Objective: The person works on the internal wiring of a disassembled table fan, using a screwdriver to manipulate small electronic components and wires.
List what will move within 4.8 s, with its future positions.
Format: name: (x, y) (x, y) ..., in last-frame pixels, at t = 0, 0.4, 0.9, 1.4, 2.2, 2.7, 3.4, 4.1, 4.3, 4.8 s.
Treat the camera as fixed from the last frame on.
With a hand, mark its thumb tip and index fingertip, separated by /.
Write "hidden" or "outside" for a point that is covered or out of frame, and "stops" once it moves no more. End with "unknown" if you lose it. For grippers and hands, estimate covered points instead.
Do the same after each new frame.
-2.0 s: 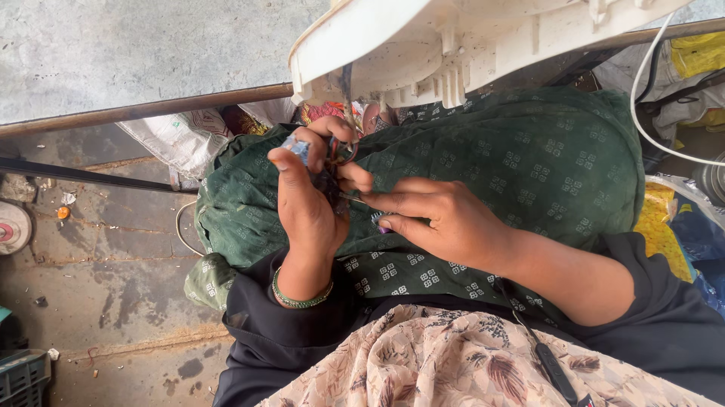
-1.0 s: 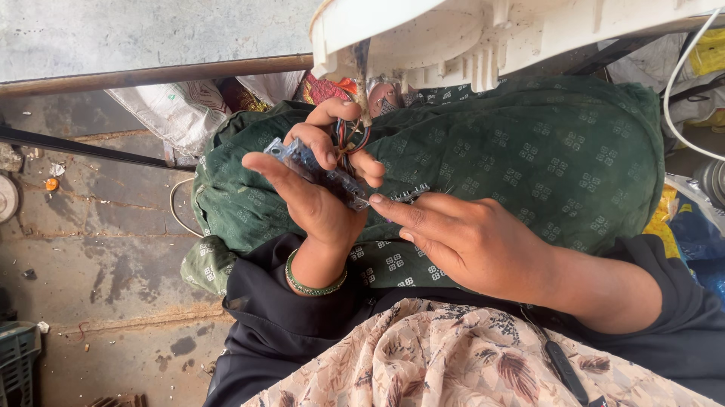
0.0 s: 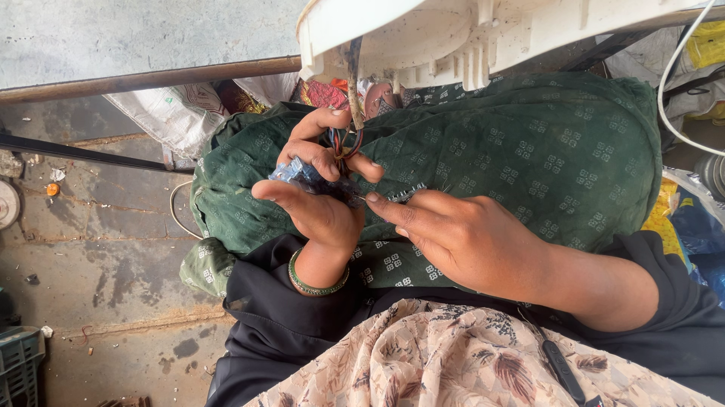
translucent blue switch block with wires: (313, 182) (315, 185) (322, 188) (345, 180) (319, 164) (317, 175) (330, 184) (329, 163) (333, 167) (319, 167)
small flat screwdriver: (362, 197) (362, 197) (365, 185) (389, 196) (356, 181) (355, 191) hidden hidden hidden (376, 194)
left hand: (252, 191)/(330, 175) (260, 199)/(327, 171) (291, 216)/(336, 174) (325, 202)/(359, 181) (250, 157)/(312, 150) (247, 169)/(319, 166) (313, 212)/(344, 177) (285, 168)/(337, 162) (304, 181)/(344, 162) (271, 171)/(324, 161)
right hand: (407, 239)/(371, 199) (402, 237)/(371, 195) (403, 221)/(377, 189) (414, 213)/(397, 204) (388, 219)/(362, 182) (389, 226)/(361, 189) (393, 221)/(363, 189) (405, 217)/(368, 187) (401, 216)/(374, 191) (389, 211)/(362, 189)

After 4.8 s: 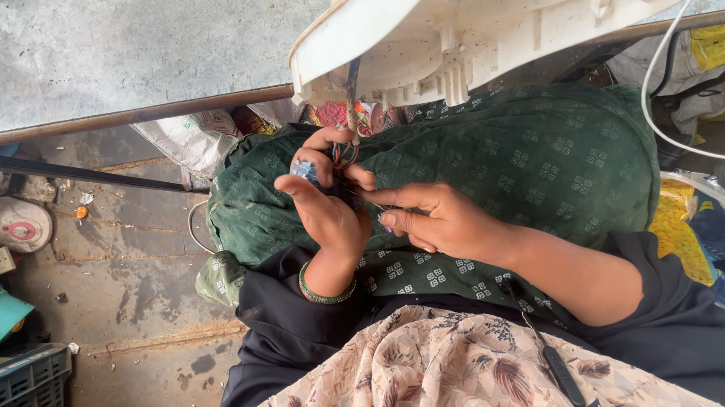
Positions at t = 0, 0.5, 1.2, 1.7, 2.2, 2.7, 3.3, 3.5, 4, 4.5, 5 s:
translucent blue switch block with wires: (319, 181) (330, 183) (338, 188) (339, 188) (347, 189) (363, 179) (332, 184) (342, 188) (369, 183) (382, 187) (383, 185)
small flat screwdriver: (376, 205) (358, 193) (358, 196) (363, 199) (366, 194) (371, 199) (376, 204) (382, 205) (427, 197) (431, 190) (408, 222)
left hand: (275, 186)/(325, 176) (261, 157)/(319, 170) (283, 178)/(348, 168) (275, 163)/(347, 165) (289, 176)/(362, 166) (340, 182)/(377, 185) (276, 172)/(334, 177) (271, 158)/(333, 170) (331, 182)/(388, 158) (355, 182)/(403, 166) (370, 179)/(410, 160)
right hand: (389, 220)/(363, 201) (391, 229)/(362, 192) (398, 231)/(365, 198) (408, 234)/(372, 199) (412, 230)/(377, 195) (413, 231)/(386, 207) (396, 214)/(365, 197) (396, 219)/(367, 192) (395, 196)/(401, 180) (406, 188)/(408, 174) (397, 206)/(401, 188)

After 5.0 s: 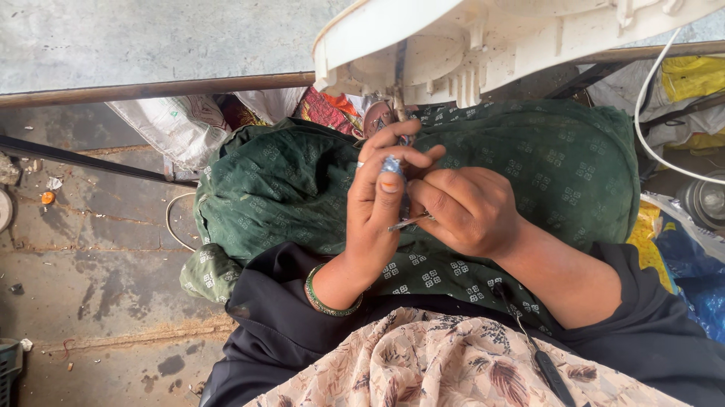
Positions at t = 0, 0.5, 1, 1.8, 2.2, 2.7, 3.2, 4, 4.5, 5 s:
translucent blue switch block with wires: (397, 181) (400, 183) (389, 186) (399, 184) (396, 187) (398, 187) (391, 189) (403, 197) (401, 192) (400, 177)
small flat screwdriver: (415, 220) (413, 222) (453, 186) (426, 215) (441, 196) (444, 209) (469, 186) (451, 191) (443, 185) (447, 178)
left hand: (386, 174)/(423, 159) (384, 168)/(425, 165) (355, 164)/(401, 153) (380, 169)/(417, 170) (355, 160)/(408, 168) (360, 166)/(407, 173) (336, 154)/(407, 164) (378, 177)/(415, 140) (383, 168)/(420, 140) (397, 176)/(402, 167)
right hand: (404, 205)/(412, 186) (404, 210)/(417, 194) (428, 174)/(430, 167) (409, 197)/(422, 187) (412, 191)/(422, 180) (423, 183)/(422, 179) (426, 183)/(423, 176) (421, 184)/(413, 171) (427, 188)/(422, 174) (424, 175)/(431, 161)

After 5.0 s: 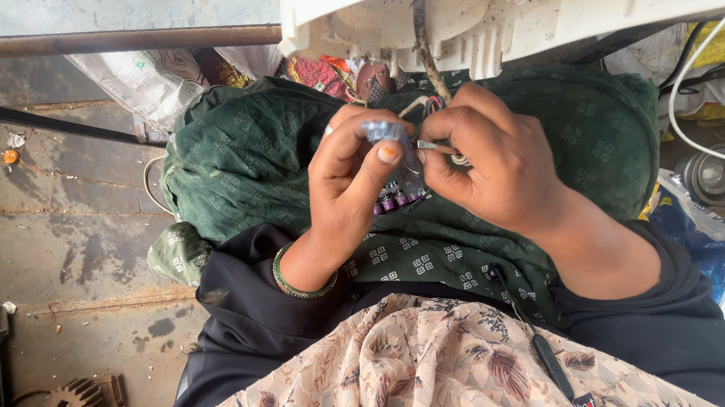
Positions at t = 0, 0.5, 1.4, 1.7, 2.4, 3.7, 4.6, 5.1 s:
translucent blue switch block with wires: (398, 150) (396, 155) (402, 150) (410, 169) (423, 161) (428, 168) (433, 175) (422, 165)
small flat screwdriver: (451, 153) (468, 153) (483, 168) (497, 171) (515, 157) (507, 249) (508, 273) (524, 203)
left hand: (394, 149)/(400, 139) (383, 140)/(400, 124) (377, 127)/(397, 105) (382, 154)/(402, 137) (409, 160)/(413, 120) (410, 159)/(437, 128) (415, 180)/(442, 157) (430, 198)/(422, 143)
right hand: (424, 149)/(434, 133) (429, 176)/(437, 144) (425, 146)/(429, 136) (435, 160)/(450, 149) (454, 156)/(457, 143) (453, 225)/(459, 184) (452, 233)/(457, 203) (451, 171)/(470, 161)

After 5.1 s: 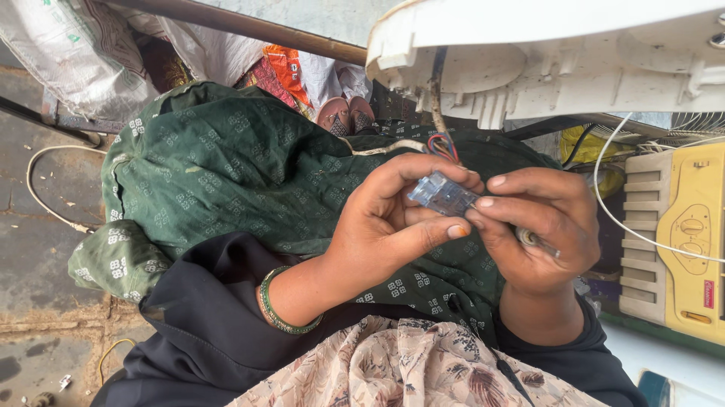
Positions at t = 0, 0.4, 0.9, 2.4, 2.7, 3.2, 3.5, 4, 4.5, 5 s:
translucent blue switch block with wires: (446, 197) (447, 205) (447, 202) (445, 190) (425, 194) (422, 184) (417, 189) (418, 195) (418, 197) (407, 199)
small flat screwdriver: (532, 240) (528, 255) (550, 235) (528, 202) (524, 220) (509, 224) (504, 218) (508, 201) (471, 238) (468, 266)
left hand: (455, 227)/(456, 177) (460, 230)/(461, 182) (458, 227)/(458, 184) (447, 215)/(442, 171) (421, 197)/(430, 173) (426, 186)/(437, 171) (418, 186)/(433, 175) (411, 188)/(431, 181) (406, 186)/(425, 174) (405, 186)/(399, 178)
right hand: (464, 205)/(490, 199) (469, 205)/(487, 208) (499, 200)/(515, 194) (479, 179)/(491, 174) (464, 194)/(484, 189) (454, 197)/(464, 191) (453, 194)/(461, 188) (463, 189)/(464, 179) (418, 213)/(458, 186) (423, 209)/(459, 206)

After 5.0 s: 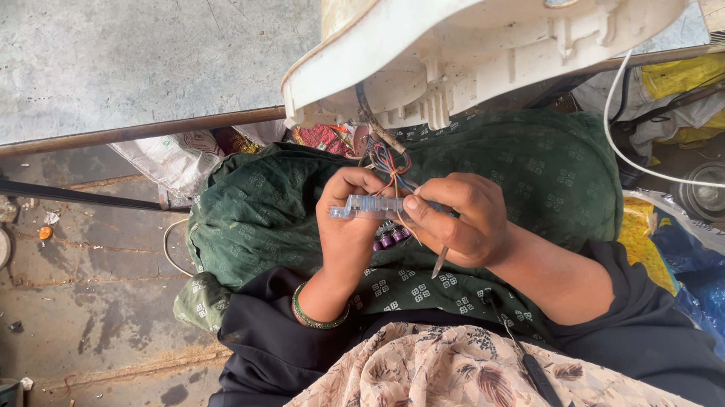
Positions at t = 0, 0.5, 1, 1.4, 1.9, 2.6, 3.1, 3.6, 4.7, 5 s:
translucent blue switch block with wires: (382, 207) (345, 181) (362, 178) (371, 191) (373, 200) (379, 188) (383, 191) (390, 196) (378, 204) (383, 203)
small flat screwdriver: (442, 257) (396, 250) (392, 215) (411, 215) (428, 205) (457, 204) (471, 245) (460, 185) (452, 199) (417, 204)
left hand: (386, 194)/(379, 189) (343, 178)/(364, 168) (371, 183)/(380, 163) (380, 186)/(386, 176) (372, 186)/(385, 176) (382, 209)/(390, 175) (391, 221)/(392, 178) (397, 219)/(395, 170) (403, 211)/(381, 174) (403, 217)/(386, 180)
right hand: (398, 212)/(409, 205) (376, 223)/(369, 198) (390, 200)/(376, 183) (391, 187)/(395, 178) (394, 198)/(394, 185) (415, 203)/(417, 183) (432, 210)/(414, 203) (461, 207)/(456, 155) (456, 210)/(409, 183) (449, 210)/(412, 185)

